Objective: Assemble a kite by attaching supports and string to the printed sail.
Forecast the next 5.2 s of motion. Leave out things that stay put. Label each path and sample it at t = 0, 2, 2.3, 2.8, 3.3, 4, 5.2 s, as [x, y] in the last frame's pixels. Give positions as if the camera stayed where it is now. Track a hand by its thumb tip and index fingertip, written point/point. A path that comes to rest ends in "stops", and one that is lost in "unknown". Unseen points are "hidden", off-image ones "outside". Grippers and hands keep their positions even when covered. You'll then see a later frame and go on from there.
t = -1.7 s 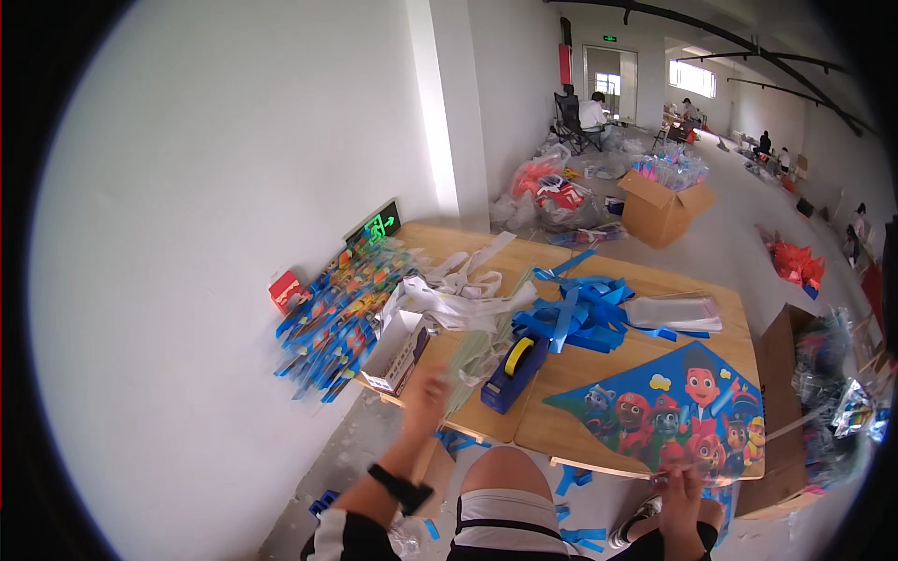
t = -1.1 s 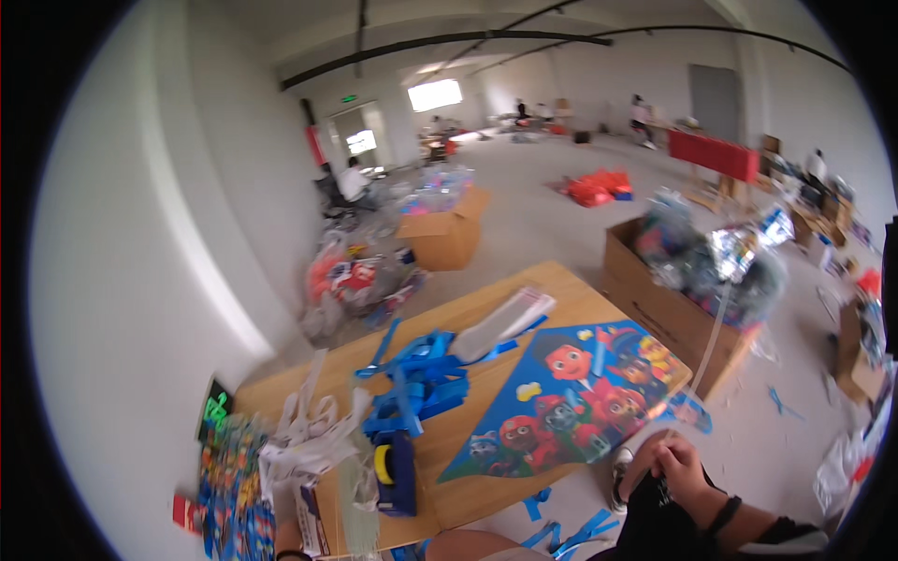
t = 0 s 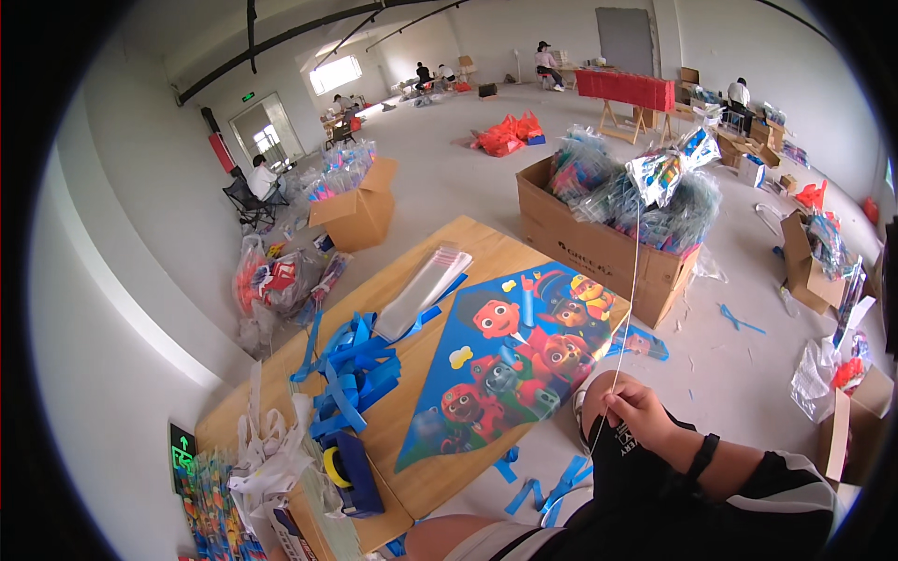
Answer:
thin white kite rod: [627, 323] [565, 535] [586, 537] [520, 450] [527, 364] [533, 357] [529, 353]
left hand: [308, 543]/[300, 532] outside outside [504, 450]/[503, 448] [500, 342]/[497, 344] [501, 342]/[500, 324] [503, 345]/[501, 328]
right hand: [609, 396]/[598, 403] [653, 439]/[641, 443] [674, 432]/[662, 436] [620, 451]/[616, 448] [597, 415]/[592, 423] [594, 407]/[592, 416] [593, 406]/[590, 414]

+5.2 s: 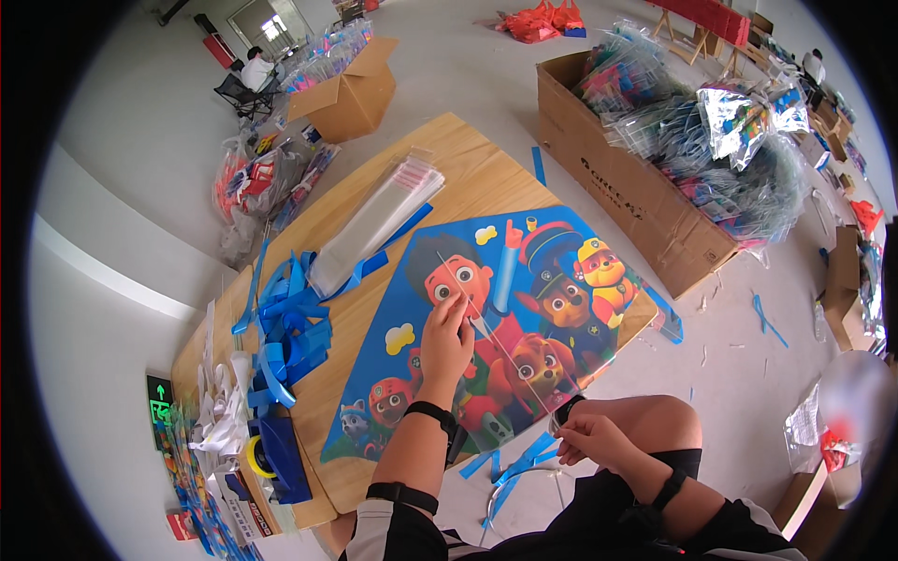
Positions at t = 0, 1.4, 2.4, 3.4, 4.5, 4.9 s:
thin white kite rod: [497, 341] [487, 324] [484, 321] stops
right hand: [562, 433]/[557, 439] [555, 410]/[552, 419] [558, 396]/[556, 417] [558, 404]/[554, 395] stops

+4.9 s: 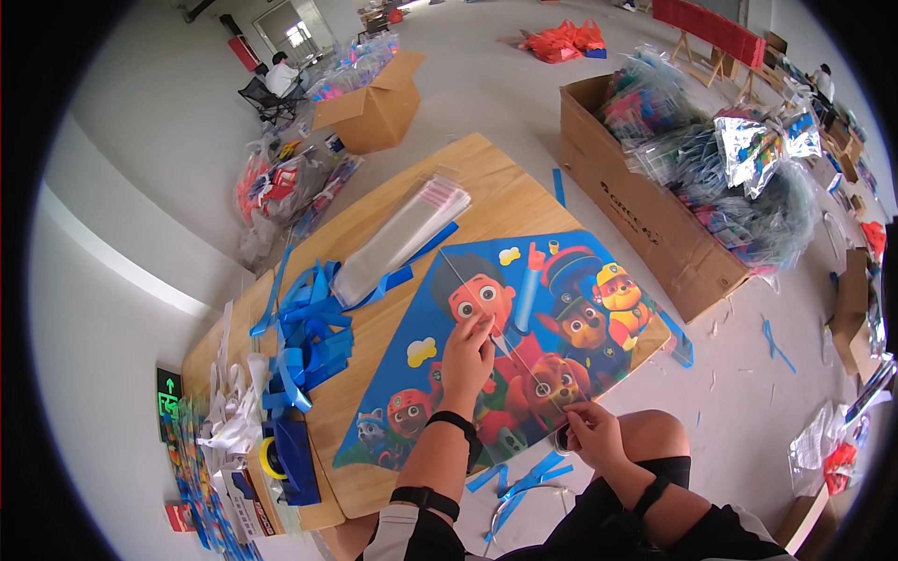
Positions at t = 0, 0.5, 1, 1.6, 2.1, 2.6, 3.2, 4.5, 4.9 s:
right hand: [570, 416]/[565, 412] [569, 418]/[563, 413] [569, 418]/[563, 414] [569, 418]/[563, 414] [559, 436]/[557, 405] [559, 439]/[558, 407] [564, 432]/[559, 406] [566, 419]/[559, 405] [568, 421]/[559, 405]

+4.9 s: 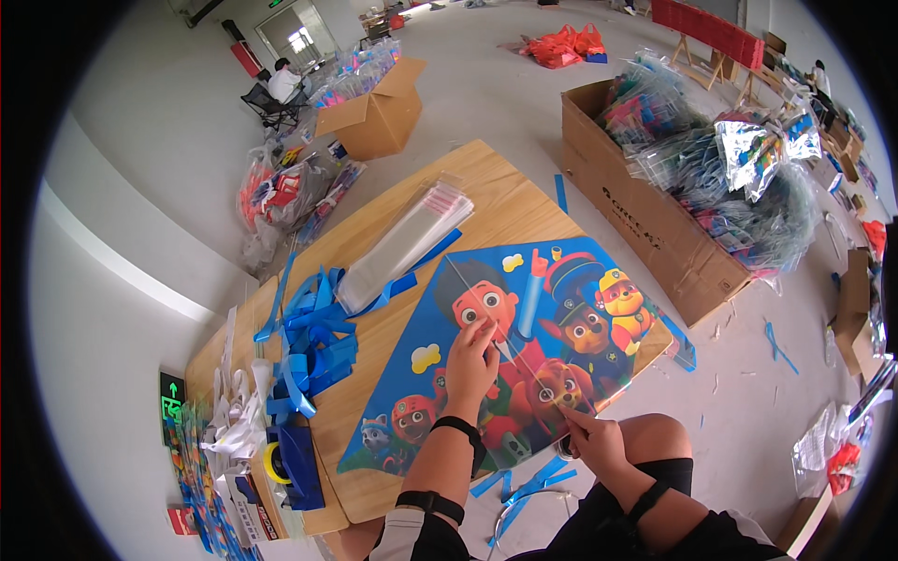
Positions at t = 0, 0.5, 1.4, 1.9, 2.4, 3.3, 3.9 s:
left hand: [491, 347]/[495, 325] [489, 347]/[494, 324] [488, 346]/[487, 322] [389, 450]/[377, 431] [283, 473]/[297, 475] [286, 548]/[320, 555] outside
right hand: [570, 425]/[562, 410] [566, 426]/[559, 409] [581, 415]/[580, 392] [604, 400]/[599, 394] [651, 424]/[640, 414] [510, 506]/[504, 507] [312, 515]/[324, 512]

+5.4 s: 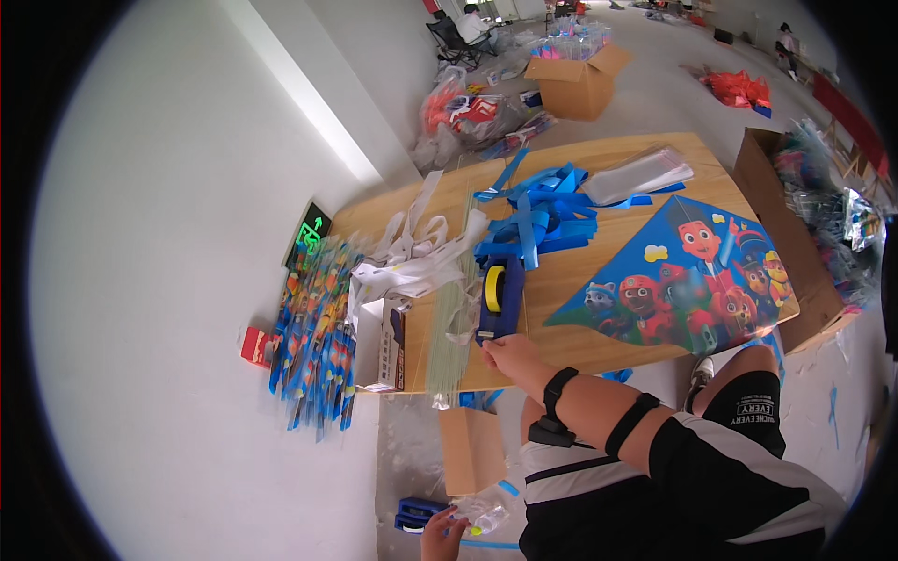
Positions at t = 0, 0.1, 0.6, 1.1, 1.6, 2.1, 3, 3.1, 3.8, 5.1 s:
strip of clear tape: [487, 330] [485, 330] [554, 341] [804, 339] [814, 351] [795, 342] [693, 380] [692, 379] [730, 331] [711, 275]
left hand: [463, 521]/[465, 523] [464, 521]/[465, 522] [493, 521]/[492, 518] [588, 452]/[584, 439] [586, 432]/[587, 425] [612, 447]/[609, 440] [560, 394]/[558, 392] [559, 392]/[557, 390] [677, 254]/[670, 245] [672, 196]/[666, 198]
right hand: [485, 341]/[486, 356] [481, 343]/[484, 359] [562, 311]/[550, 305] [826, 335]/[838, 295] [831, 353]/[831, 349] [832, 345]/[835, 341] [793, 367]/[793, 368] [791, 367]/[791, 367] [773, 382]/[772, 381] [745, 353]/[749, 362]

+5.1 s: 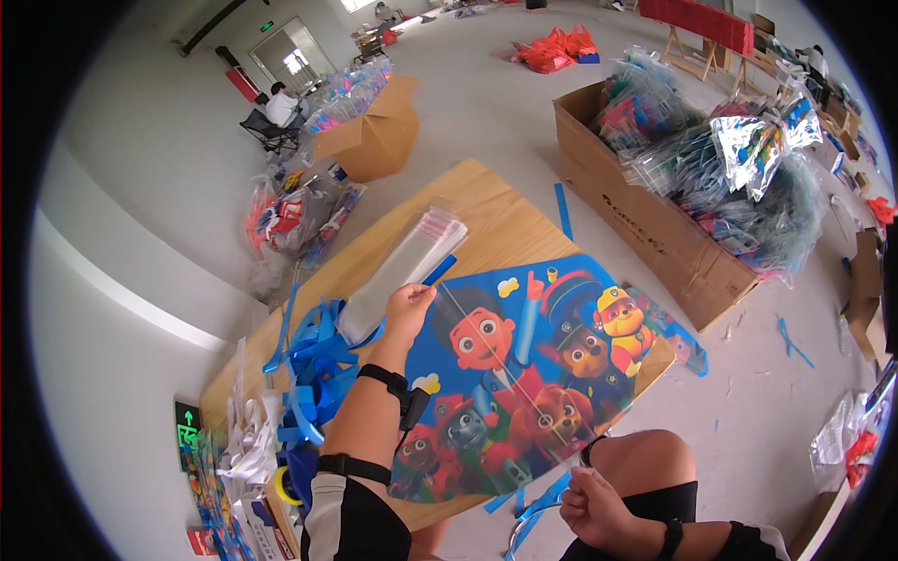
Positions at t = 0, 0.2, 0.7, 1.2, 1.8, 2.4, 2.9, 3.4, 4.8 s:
strip of clear tape: [502, 384] [501, 376] [498, 365] [499, 360] [497, 366] [498, 365] [496, 367] [500, 366] [507, 372]
blue ribbon strip: [434, 275] [434, 275] [437, 281] [426, 258] stops
left hand: [434, 289]/[431, 291] [437, 282]/[434, 281] [431, 279]/[427, 280] [440, 269]/[436, 268] [435, 281]/[430, 283] [436, 280]/[430, 282] [434, 280]/[424, 279] [417, 291]/[423, 282] [483, 379]/[506, 361]
right hand: [576, 470]/[585, 478] [567, 448]/[576, 459] [558, 438]/[570, 452] [563, 436]/[569, 448] [558, 437]/[562, 444] [560, 434]/[566, 444] [557, 436]/[551, 437] [556, 441]/[550, 441] [563, 444]/[547, 434]

